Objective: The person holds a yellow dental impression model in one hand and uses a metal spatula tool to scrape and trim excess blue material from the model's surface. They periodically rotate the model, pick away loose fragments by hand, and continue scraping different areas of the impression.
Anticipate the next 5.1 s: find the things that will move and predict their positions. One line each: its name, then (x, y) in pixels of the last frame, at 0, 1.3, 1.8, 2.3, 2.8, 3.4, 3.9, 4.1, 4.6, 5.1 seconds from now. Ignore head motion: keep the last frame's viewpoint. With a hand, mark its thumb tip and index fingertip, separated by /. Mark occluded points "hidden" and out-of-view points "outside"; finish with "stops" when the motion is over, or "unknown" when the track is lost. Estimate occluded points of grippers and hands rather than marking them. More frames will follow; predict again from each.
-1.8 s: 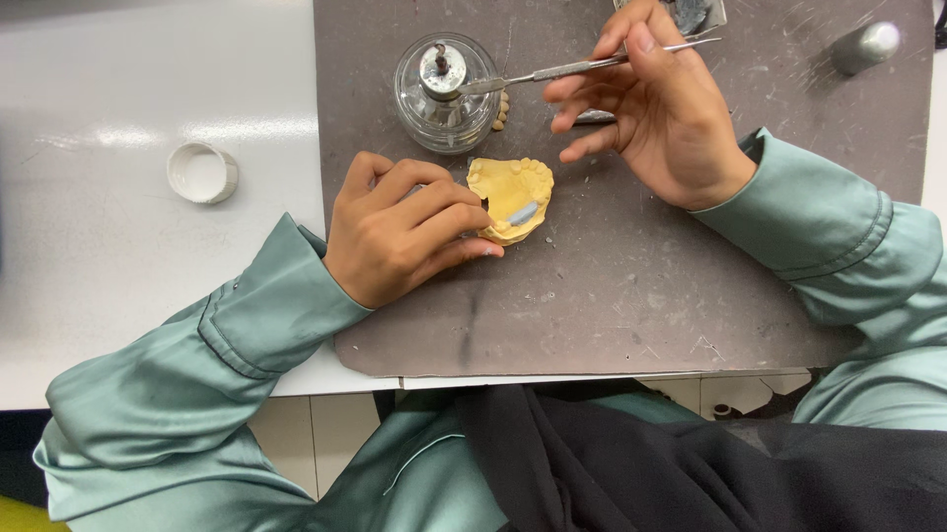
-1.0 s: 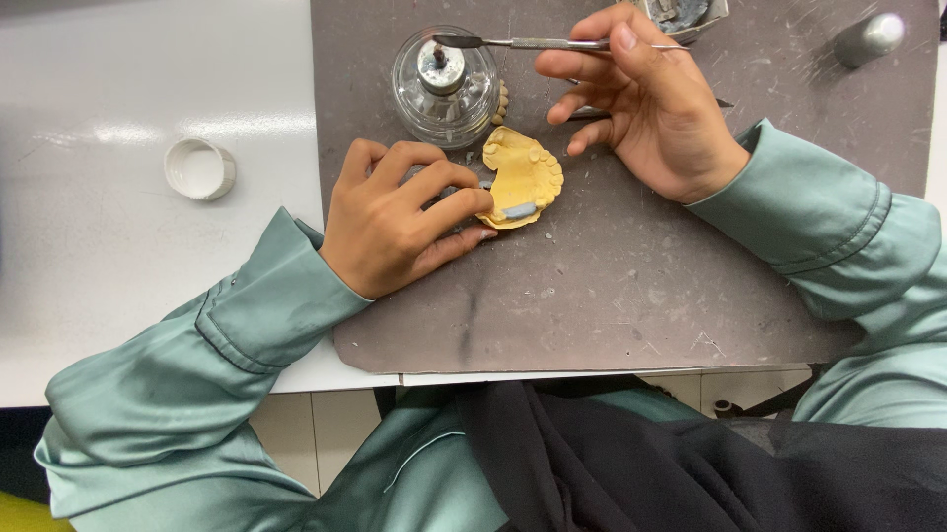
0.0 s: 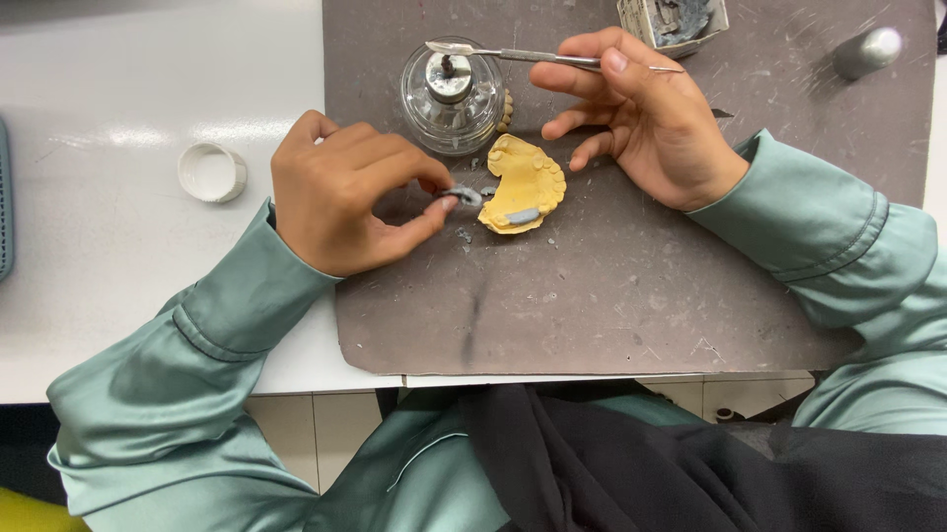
metal wax spatula: (555, 58) (544, 70) (544, 73) (542, 84) (542, 74) (545, 74) (560, 79) (565, 85) (594, 96) (632, 105)
blue-gray wax piece: (465, 195) (414, 73) (414, 74) (413, 84) (410, 85) (412, 85) (442, 205) hidden hidden hidden
left hand: (440, 192)/(427, 183) (401, 94)/(385, 86) (392, 100)/(384, 92) (400, 106)/(388, 96) (399, 109)/(386, 102) (398, 114)/(388, 100) (435, 197)/(424, 181) (465, 242)/(458, 187) (484, 229)/(479, 201) (474, 217)/(469, 196)
right hand: (613, 60)/(570, 53) (599, 65)/(556, 70) (597, 67)/(554, 73) (592, 78)/(555, 85) (597, 69)/(559, 77) (598, 66)/(560, 74) (605, 69)/(587, 72) (592, 87)/(591, 82) (631, 75)/(618, 78) (657, 94)/(641, 91)

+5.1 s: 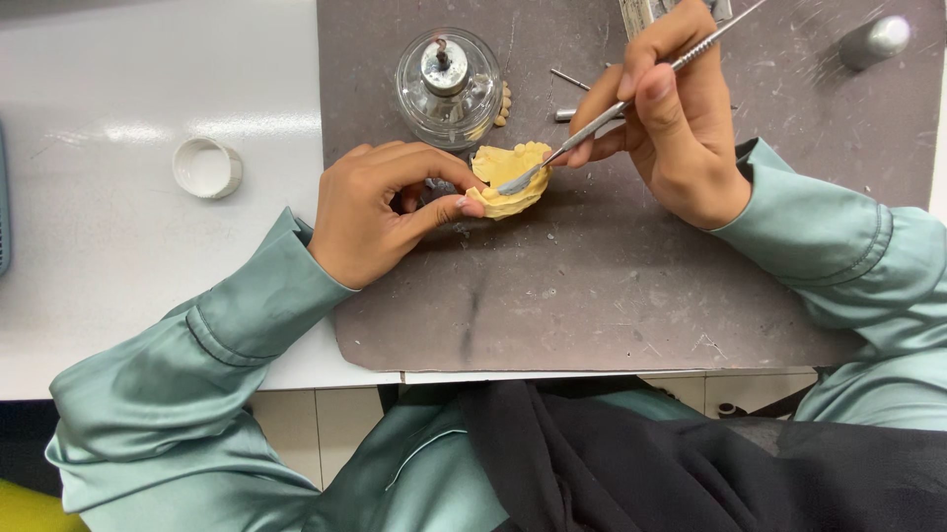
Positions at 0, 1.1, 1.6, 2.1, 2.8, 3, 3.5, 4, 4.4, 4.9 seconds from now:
metal wax spatula: (633, 98) (654, 97) (646, 95) (647, 95) (649, 95) (638, 94) (638, 91) (647, 94) (645, 92) (639, 93)
right hand: (658, 86)/(642, 83) (655, 116)/(638, 97) (664, 103)/(637, 84) (663, 101)/(639, 91) (667, 106)/(640, 89) (669, 84)/(639, 81) (663, 89)/(636, 82) (667, 101)/(640, 86) (667, 91)/(642, 86) (674, 82)/(643, 77)

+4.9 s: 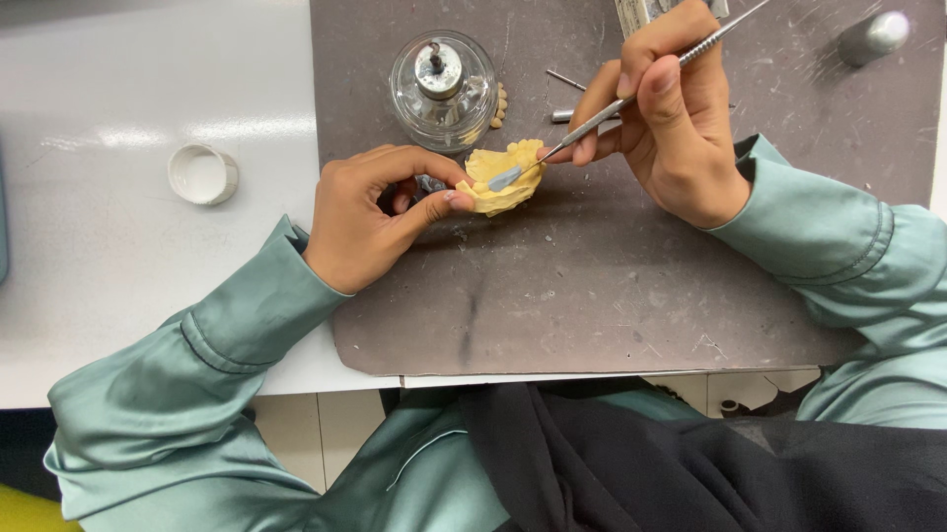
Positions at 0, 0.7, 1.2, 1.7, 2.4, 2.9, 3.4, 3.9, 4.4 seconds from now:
right hand: (671, 82)/(639, 76) (672, 62)/(639, 76) (673, 57)/(640, 74) (674, 50)/(640, 70) (668, 48)/(637, 72) (679, 48)/(642, 71) (678, 49)/(641, 69) (672, 54)/(638, 69) (671, 58)/(638, 73)

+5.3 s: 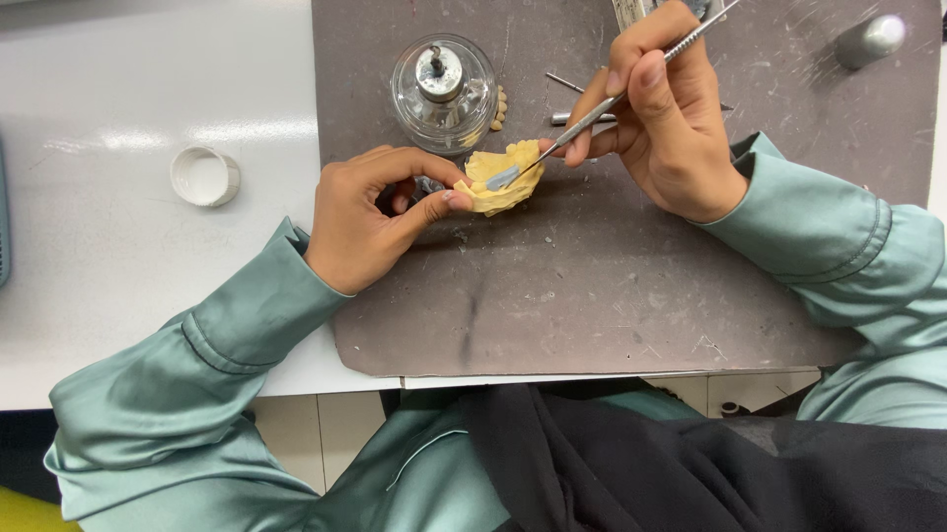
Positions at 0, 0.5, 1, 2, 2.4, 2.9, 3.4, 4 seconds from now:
metal wax spatula: (623, 93) (629, 93) (633, 90) (641, 90) (634, 144) (655, 191) (654, 213) (651, 211)
left hand: (461, 205)/(456, 185) (462, 204)/(456, 184) (461, 205)/(458, 185) (465, 210)/(460, 194) (469, 223)/(463, 205) stops
right hand: (654, 71)/(630, 85) (650, 82)/(631, 89) (646, 94)/(627, 94) (647, 101)/(626, 98) (597, 125)/(622, 113) (586, 202)/(616, 195) (575, 224)/(610, 218) (575, 220)/(606, 217)

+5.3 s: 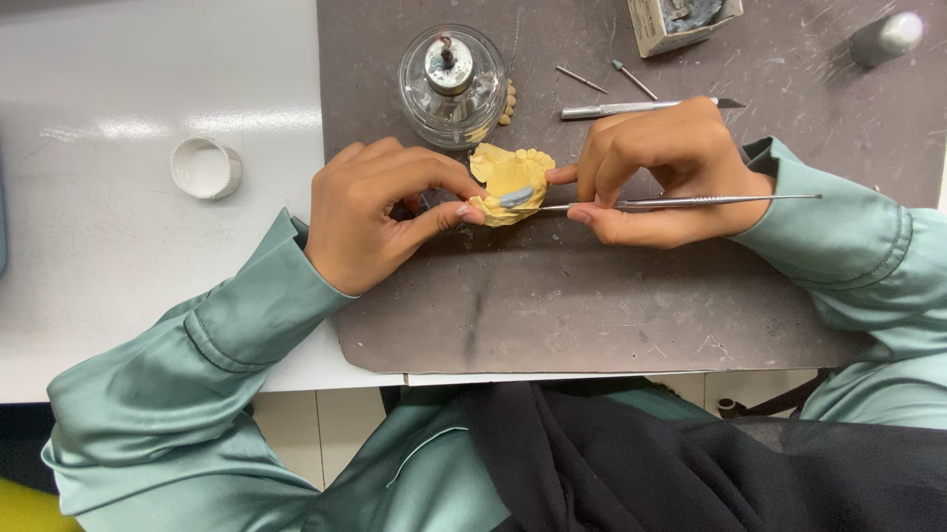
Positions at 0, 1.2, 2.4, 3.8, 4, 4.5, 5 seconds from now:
metal wax spatula: (660, 202) (666, 174) (611, 78) (585, 69) (584, 70) (568, 86) (559, 87)
blue-gray wax piece: hidden hidden hidden (419, 203) (429, 163) (403, 89) (407, 77)
left hand: (475, 221)/(467, 196) (473, 221)/(468, 196) (477, 235)/(480, 212) (405, 208)/(399, 184) (409, 175)/(393, 147) (403, 116)/(374, 102) (402, 112)/(387, 95)
right hand: (580, 212)/(613, 210) (592, 194)/(626, 187) (624, 80)/(617, 69) (614, 63)/(612, 67) (613, 66)/(612, 67) (597, 80)/(594, 82) (589, 82)/(591, 82)

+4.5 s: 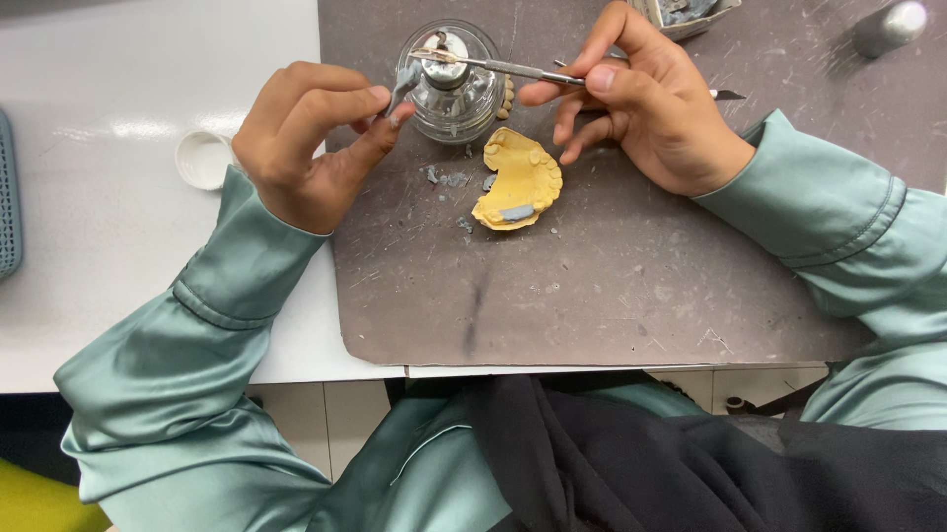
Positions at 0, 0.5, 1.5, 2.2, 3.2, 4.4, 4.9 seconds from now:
yellow dental model: (521, 179) (521, 179) (521, 179) (521, 179) (521, 183) (520, 209) (517, 216)
metal wax spatula: (568, 80) (560, 82) (578, 75) (610, 99) (630, 107) (626, 104) (620, 93)
blue-gray wax piece: (404, 84) (408, 73) (421, 182) stops
left hand: (404, 111)/(375, 98) (403, 108)/(388, 91) (440, 200)/(422, 180) (458, 215)/(447, 172) (485, 236)/(477, 201) (476, 256)/(479, 224) (409, 157)/(393, 139)
right hand: (597, 73)/(594, 75) (589, 75)/(591, 76) (616, 69)/(623, 63) (631, 94)/(642, 87) (651, 99)/(654, 95) (652, 94)/(659, 96) (643, 86)/(654, 88)

